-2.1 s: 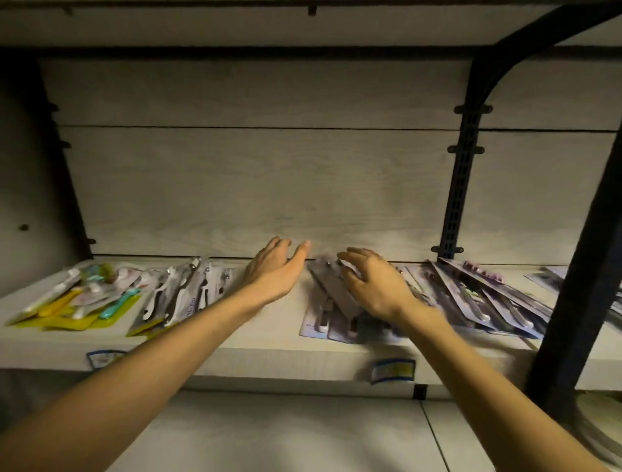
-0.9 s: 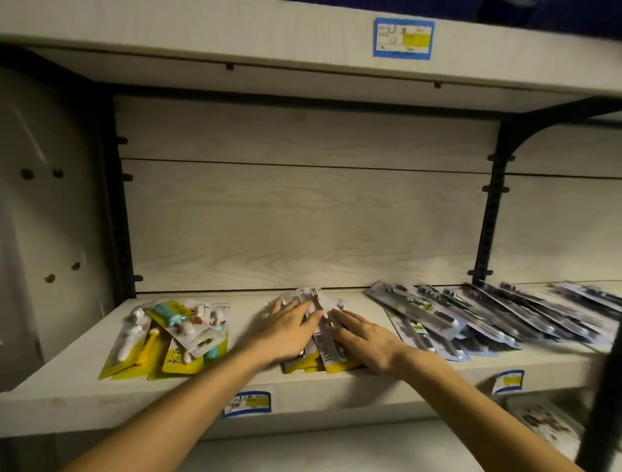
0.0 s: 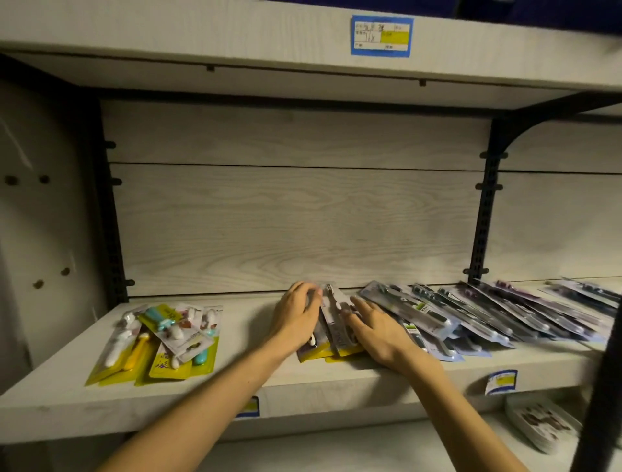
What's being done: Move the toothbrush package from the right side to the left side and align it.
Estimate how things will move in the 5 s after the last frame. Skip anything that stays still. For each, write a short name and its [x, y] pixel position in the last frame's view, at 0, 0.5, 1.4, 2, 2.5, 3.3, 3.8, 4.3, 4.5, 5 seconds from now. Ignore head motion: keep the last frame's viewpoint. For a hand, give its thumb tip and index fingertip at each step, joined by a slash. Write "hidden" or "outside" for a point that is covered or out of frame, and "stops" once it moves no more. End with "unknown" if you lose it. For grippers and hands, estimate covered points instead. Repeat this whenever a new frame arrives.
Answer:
white kids' toothbrush pack: [117, 346] [117, 346] [117, 346] [111, 355] [107, 356] [97, 357] [98, 357] [100, 356] [99, 357] [107, 353]
teal kids' toothbrush pack: [175, 332] [175, 332] [175, 332] [201, 333] [201, 337] stops
white JING PAI toothbrush pack: [312, 336] [305, 330] [293, 321] stops
left hand: [318, 288]/[318, 288] [227, 274]/[234, 271] [159, 294]/[162, 295] [158, 304]/[169, 301] [142, 323]/[156, 306] [138, 328]/[158, 311] [152, 327]/[164, 312] [149, 320]/[156, 313] [138, 326]/[156, 316] [146, 320]/[153, 310]
right hand: [344, 309]/[351, 292] [267, 304]/[268, 282] [157, 306]/[174, 293] [182, 305]/[191, 294] [185, 310]/[183, 298] [180, 315]/[185, 312] [177, 316]/[187, 317] [202, 309]/[221, 310] [195, 307]/[216, 305] [205, 293]/[216, 280]

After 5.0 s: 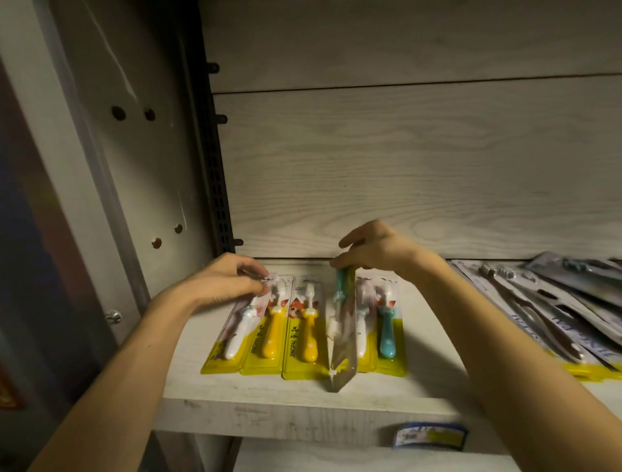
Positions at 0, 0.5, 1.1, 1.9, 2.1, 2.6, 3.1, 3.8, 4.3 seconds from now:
white kids' toothbrush pack: [239, 330] [241, 330] [240, 330] [252, 310] [247, 315] [242, 320] [238, 322] [222, 328] [226, 327]
white kids' toothbrush pack: [363, 329] [363, 329] [353, 335] [279, 324] [262, 321] [263, 319] [256, 316] [244, 324] [253, 326]
yellow kids' toothbrush pack: [308, 333] [308, 333] [308, 333] [308, 333] [308, 333] [307, 335] [320, 331] [321, 331] [322, 326]
teal kids' toothbrush pack: [342, 321] [366, 304] [432, 342] stops
left hand: [267, 289]/[271, 276] [273, 289]/[274, 279] [279, 287]/[275, 279] [264, 269]/[268, 259] [261, 273]/[265, 263] [269, 275]/[274, 275] [275, 278]/[279, 275] [287, 287]/[289, 274] [290, 287]/[296, 278]
right hand: [335, 261]/[341, 245] [410, 258]/[393, 245] [353, 291]/[358, 284] [282, 278]/[291, 274] [272, 278]/[277, 279] [300, 282]/[301, 285] [308, 286]/[298, 268] [317, 284]/[312, 265] [320, 283]/[315, 276]

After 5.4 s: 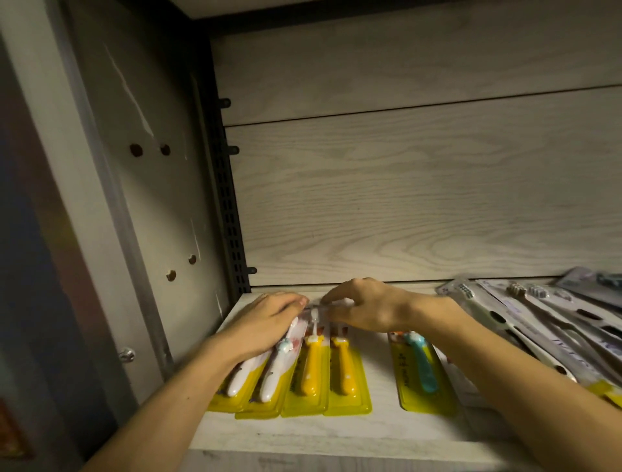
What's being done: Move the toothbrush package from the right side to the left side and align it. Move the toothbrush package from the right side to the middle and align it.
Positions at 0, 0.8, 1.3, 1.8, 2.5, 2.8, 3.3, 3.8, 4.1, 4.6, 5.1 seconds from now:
white kids' toothbrush pack: [245, 372] [241, 386] stops
white kids' toothbrush pack: [276, 368] [270, 385] stops
yellow kids' toothbrush pack: [311, 363] [303, 376] [303, 376] [303, 376] [305, 377] [308, 383] [308, 391] [308, 391] [308, 391] [308, 391] [303, 381]
yellow kids' toothbrush pack: [346, 364] [340, 377] [340, 377] [340, 377] [343, 373] [349, 382] [349, 388] [349, 388] [349, 388] [349, 388] [343, 377]
teal kids' toothbrush pack: [422, 366] [422, 366] [420, 361] [396, 364] [380, 376] [384, 378] [384, 378] [384, 378] [379, 377] [365, 369] [361, 366]
teal kids' toothbrush pack: [462, 375] [462, 375] [462, 375] [462, 375] [462, 375] [462, 375] [457, 357] [436, 343] [422, 306] [416, 320] [396, 355]
left hand: [304, 298]/[310, 306] [317, 295]/[314, 308] [326, 295]/[329, 301] [314, 305]/[318, 304] [342, 316]/[341, 308] [342, 324]/[341, 320] [340, 319]/[338, 317] [363, 317]/[353, 304] [373, 329]/[365, 323] [348, 319]/[345, 314] [347, 316]/[349, 308]
right hand: [321, 314]/[317, 302] [352, 299]/[356, 293] [403, 323]/[409, 317] [377, 311]/[377, 309] [360, 319]/[368, 321] [372, 287]/[371, 302] [450, 372]/[460, 346] [426, 342]/[448, 352] [436, 315]/[442, 324] [466, 318]/[455, 312] [426, 316]/[402, 312]

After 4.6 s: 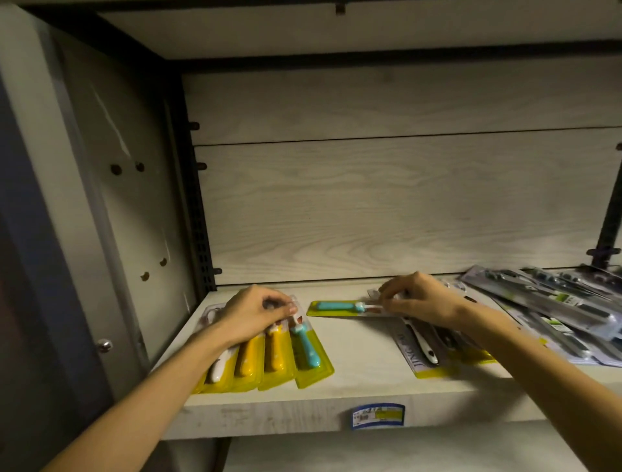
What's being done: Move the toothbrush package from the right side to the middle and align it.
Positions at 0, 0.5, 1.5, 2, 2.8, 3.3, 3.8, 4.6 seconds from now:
white kids' toothbrush pack: [206, 321] [206, 321] [206, 321] [206, 321] hidden hidden hidden [201, 336]
white kids' toothbrush pack: [221, 362] [221, 362] [221, 362] [221, 362] [247, 339] [246, 347] [236, 344] [220, 340]
yellow kids' toothbrush pack: [249, 353] [255, 349] [264, 341] [265, 350] [267, 351] [264, 359] [261, 359] [237, 360]
yellow kids' toothbrush pack: [277, 347] [283, 344] [290, 341] [289, 349] [287, 352] [287, 357] [284, 358] [261, 358]
teal kids' toothbrush pack: [307, 345] [306, 343] [309, 353] [306, 352] [310, 354] [313, 359] [304, 362] [287, 367]
teal kids' toothbrush pack: [354, 308] [339, 336] [335, 351] [333, 353] [335, 358] [339, 363] hidden hidden
left hand: [297, 309]/[296, 305] [298, 307]/[300, 301] [311, 309]/[317, 303] [308, 315]/[312, 296] [277, 330]/[267, 302] [275, 337]/[269, 306] [269, 345]/[272, 317] [249, 344]/[252, 317]
right hand: [386, 305]/[379, 301] [359, 305]/[341, 302] [329, 308]/[328, 304] [325, 312]/[329, 314] [292, 328]/[299, 298] [285, 329]/[295, 303] [285, 336]/[289, 305] [263, 334]/[273, 306]

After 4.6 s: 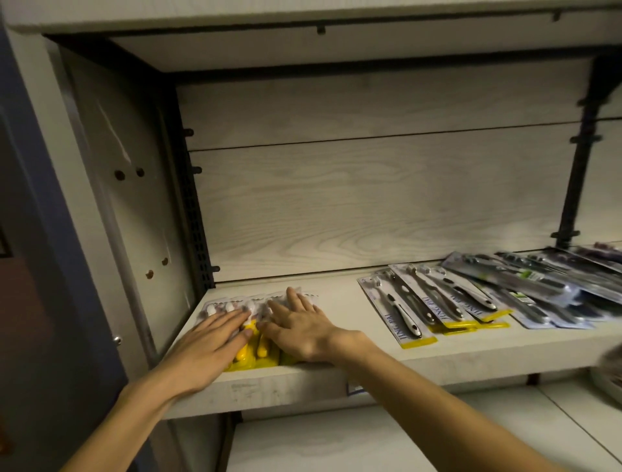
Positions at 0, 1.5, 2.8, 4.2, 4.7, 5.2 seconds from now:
white kids' toothbrush pack: [206, 326] hidden [278, 300] stops
white kids' toothbrush pack: [225, 326] hidden [280, 307] stops
yellow kids' toothbrush pack: [243, 342] [248, 340] [297, 318] stops
yellow kids' toothbrush pack: [263, 340] [268, 337] [283, 328] stops
teal kids' toothbrush pack: [288, 346] [294, 336] hidden [364, 314] stops
white JING PAI toothbrush pack: [396, 309] [396, 309] [391, 318] [363, 323] [363, 323] [351, 325]
brown JING PAI toothbrush pack: [415, 301] [415, 301] [415, 301] [430, 305] [434, 300] [446, 292]
brown JING PAI toothbrush pack: [434, 294] [434, 294] [430, 310] [417, 324] [405, 326] [405, 326]
white JING PAI toothbrush pack: [464, 289] [464, 289] [464, 289] [464, 289] [454, 309] [448, 313]
left hand: [252, 328]/[252, 307] [248, 314]/[246, 295] [401, 280]/[388, 272] [389, 283]/[388, 276] [381, 288]/[380, 277] [353, 292]/[357, 273]
right hand: [263, 320]/[271, 297] [298, 302]/[291, 288] [416, 271]/[410, 269] [401, 279]/[393, 273] [412, 276]/[413, 278] [407, 280]/[400, 271]

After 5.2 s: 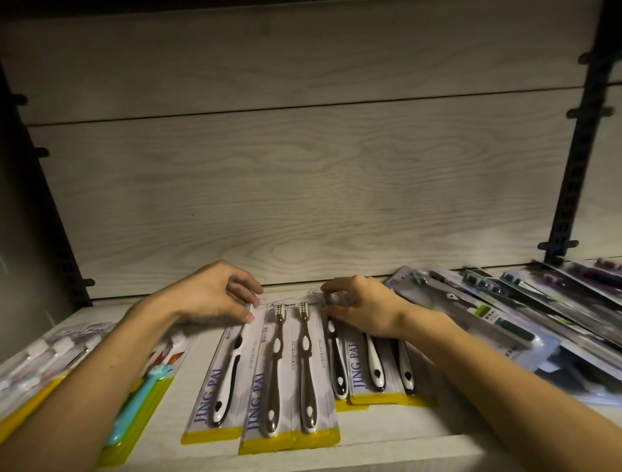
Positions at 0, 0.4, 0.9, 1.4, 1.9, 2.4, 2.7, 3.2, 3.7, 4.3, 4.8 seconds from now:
white JING PAI toothbrush pack: [224, 376] [230, 376] [293, 372] [305, 370] [316, 369] [314, 374] [299, 374] [325, 371] [324, 373] [315, 373] [310, 373]
brown JING PAI toothbrush pack: [270, 378] [270, 378] [270, 378] [270, 378] [267, 385] [248, 388] [235, 393] stops
black JING PAI toothbrush pack: [336, 358] [336, 358] [335, 370] [340, 370] [347, 369] [348, 369] [348, 367] [370, 370] [367, 350] [350, 369] [348, 371]
white JING PAI toothbrush pack: [372, 358] [372, 358] [372, 358] [372, 358] [377, 357] [381, 357] [382, 355] [396, 348] [398, 343] [393, 359] [390, 360]
left hand: [248, 323]/[260, 295] [256, 306]/[266, 276] [292, 305]/[295, 281] [312, 308]/[307, 289] [321, 301]/[318, 286] [313, 311]/[312, 296] [301, 313]/[299, 299] [316, 301]/[314, 279] [317, 313]/[315, 293] [312, 314]/[308, 303] [306, 314]/[303, 304]
right hand: [324, 307]/[322, 292] [324, 307]/[322, 293] [321, 307]/[319, 286] [320, 311]/[327, 307] [324, 301]/[328, 301] [334, 304]/[333, 297] [336, 301]/[334, 293] [346, 305]/[344, 299] [356, 290]/[351, 285] [333, 307]/[333, 303] [342, 304]/[342, 278]

